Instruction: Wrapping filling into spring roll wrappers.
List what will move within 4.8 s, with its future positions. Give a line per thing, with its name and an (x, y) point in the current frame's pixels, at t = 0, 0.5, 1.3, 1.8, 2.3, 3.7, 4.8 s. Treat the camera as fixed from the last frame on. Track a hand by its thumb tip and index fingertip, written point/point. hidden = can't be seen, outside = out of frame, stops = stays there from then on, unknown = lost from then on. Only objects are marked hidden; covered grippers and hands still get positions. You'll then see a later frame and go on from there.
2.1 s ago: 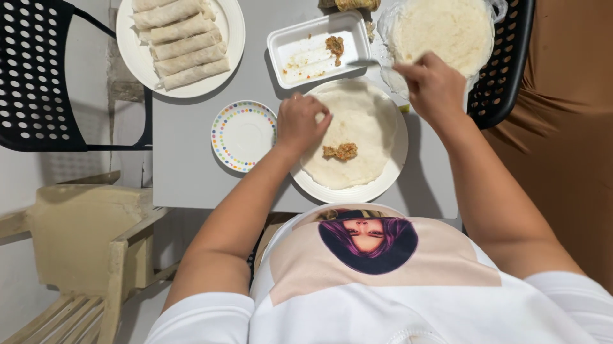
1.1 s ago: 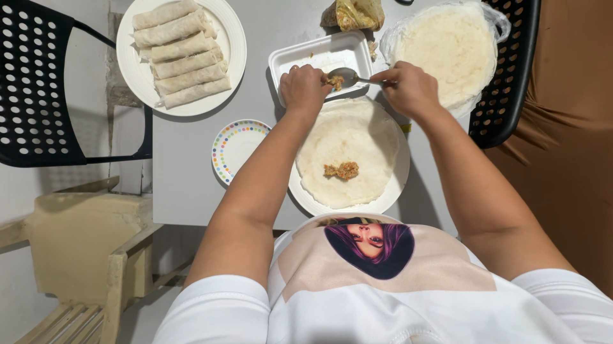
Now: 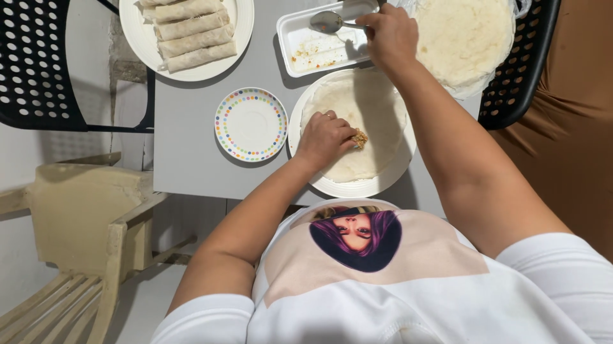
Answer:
metal spoon: (345, 24) (367, 48) stops
left hand: (355, 147)/(354, 136) (353, 146)/(351, 137) (338, 145)/(340, 140) (347, 147)/(347, 137) (345, 148)/(347, 140) (337, 143)/(339, 138) (345, 144)/(347, 132)
right hand: (370, 27)/(360, 21) (361, 151)/(356, 137) (355, 146)/(348, 132) (354, 141)/(352, 129) (367, 148)/(360, 137) (368, 148)/(359, 134) (383, 147)/(378, 128)

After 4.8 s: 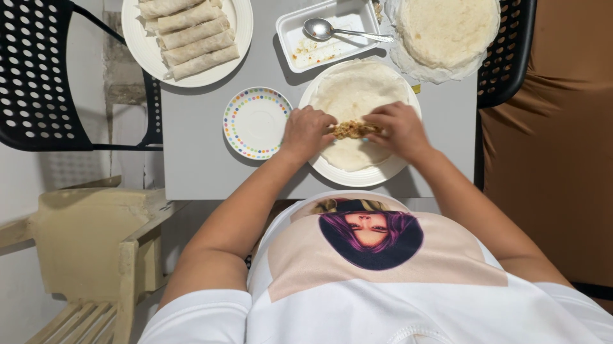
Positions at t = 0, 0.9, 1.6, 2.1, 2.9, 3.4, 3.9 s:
left hand: (333, 139)/(334, 127) (350, 134)/(352, 126) (345, 143)/(345, 132) (341, 147)/(344, 133) (333, 145)/(333, 138) (335, 143)/(337, 135) (336, 141)/(330, 135)
right hand: (371, 140)/(364, 121) (380, 134)/(372, 123) (361, 142)/(348, 121) (369, 153)/(353, 128) (392, 142)/(384, 133) (386, 169)/(378, 155) (384, 123)/(387, 120)

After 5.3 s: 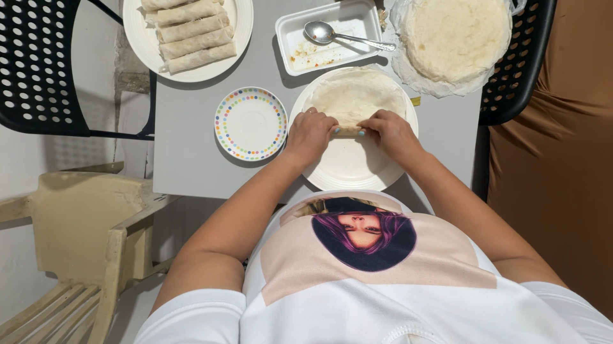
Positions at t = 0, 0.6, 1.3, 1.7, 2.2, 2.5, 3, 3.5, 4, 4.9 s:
spring roll wrapper: (355, 108) (357, 107) (353, 107) (347, 105) stops
left hand: (336, 129)/(335, 127) (314, 127)/(322, 112) (364, 165)/(377, 125) (366, 160)/(370, 129) (364, 139)/(365, 133) (358, 141)/(363, 129) (348, 139)/(357, 127) (300, 136)/(308, 129) (306, 128)/(302, 126) (326, 140)/(332, 129)
right hand: (369, 132)/(360, 125) (384, 121)/(385, 117) (391, 127)/(403, 124) (379, 120)/(389, 107) (378, 132)/(376, 105) (370, 134)/(362, 107) (373, 137)/(363, 122) (355, 130)/(325, 122) (346, 133)/(318, 127) (361, 131)/(340, 129)

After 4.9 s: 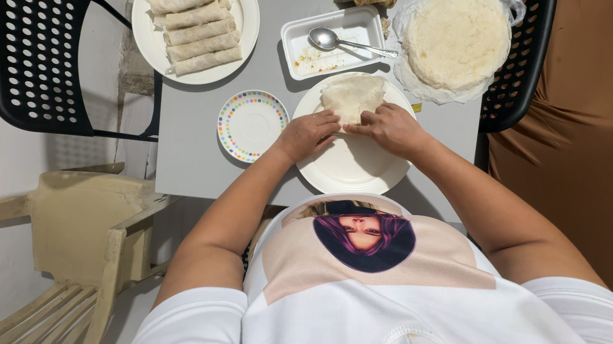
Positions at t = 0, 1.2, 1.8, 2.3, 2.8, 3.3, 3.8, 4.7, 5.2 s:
spring roll wrapper: (352, 106) (353, 106) (351, 100) (351, 109) (350, 113) (350, 114) (349, 113) (354, 117) (352, 128)
left hand: (332, 139)/(338, 128) (332, 128)/(338, 122) (334, 111)/(332, 113) (334, 114)/(329, 116) (322, 115)/(327, 112) (322, 114)/(323, 117) (336, 112)/(337, 112) (336, 128)/(341, 124) (335, 148)/(343, 140)
right hand: (367, 131)/(346, 128) (374, 142)/(369, 128) (378, 112)/(368, 105) (376, 115)/(370, 112) (354, 127)/(346, 119) (353, 131)/(347, 126) (352, 126)/(345, 122) (380, 128)/(375, 119) (374, 146)/(368, 137)

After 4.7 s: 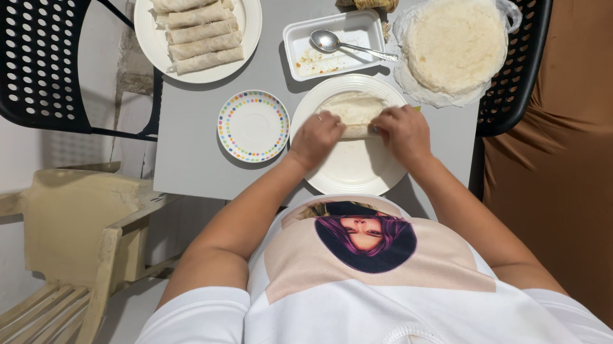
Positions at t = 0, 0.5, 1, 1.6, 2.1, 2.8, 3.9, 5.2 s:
spring roll wrapper: (355, 118) (353, 130) (356, 141) (358, 124) (340, 132) (358, 127) (351, 134) (355, 136)
left hand: (337, 129)/(342, 125) (336, 149)/(343, 141) (343, 182)/(339, 151) (334, 176)/(341, 150) (332, 170)/(338, 151) (333, 166)/(340, 153) stops
right hand: (380, 130)/(376, 121) (374, 148)/(369, 138) (323, 122)/(304, 116) (284, 136)/(273, 125) (347, 145)/(334, 112) (271, 150)/(255, 119) (368, 138)/(362, 105) (377, 152)/(369, 119)

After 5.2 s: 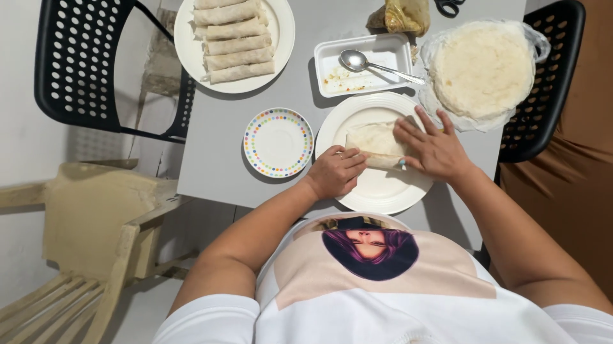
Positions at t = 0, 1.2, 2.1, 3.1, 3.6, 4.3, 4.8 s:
spring roll wrapper: (376, 147) (387, 140) (381, 149) (379, 145) (382, 144) (382, 133) (383, 136)
left hand: (355, 177)/(365, 164) (357, 178)/(366, 167) (372, 165)/(380, 159) (360, 181)/(370, 166) (356, 157)/(361, 151) (359, 132)/(356, 135) (351, 146)/(358, 133)
right hand: (397, 164)/(391, 131) (316, 157)/(311, 153) (411, 165)/(412, 131) (398, 158)/(389, 130) (399, 169)/(398, 148) (404, 139)/(403, 132) (409, 148)/(403, 141)

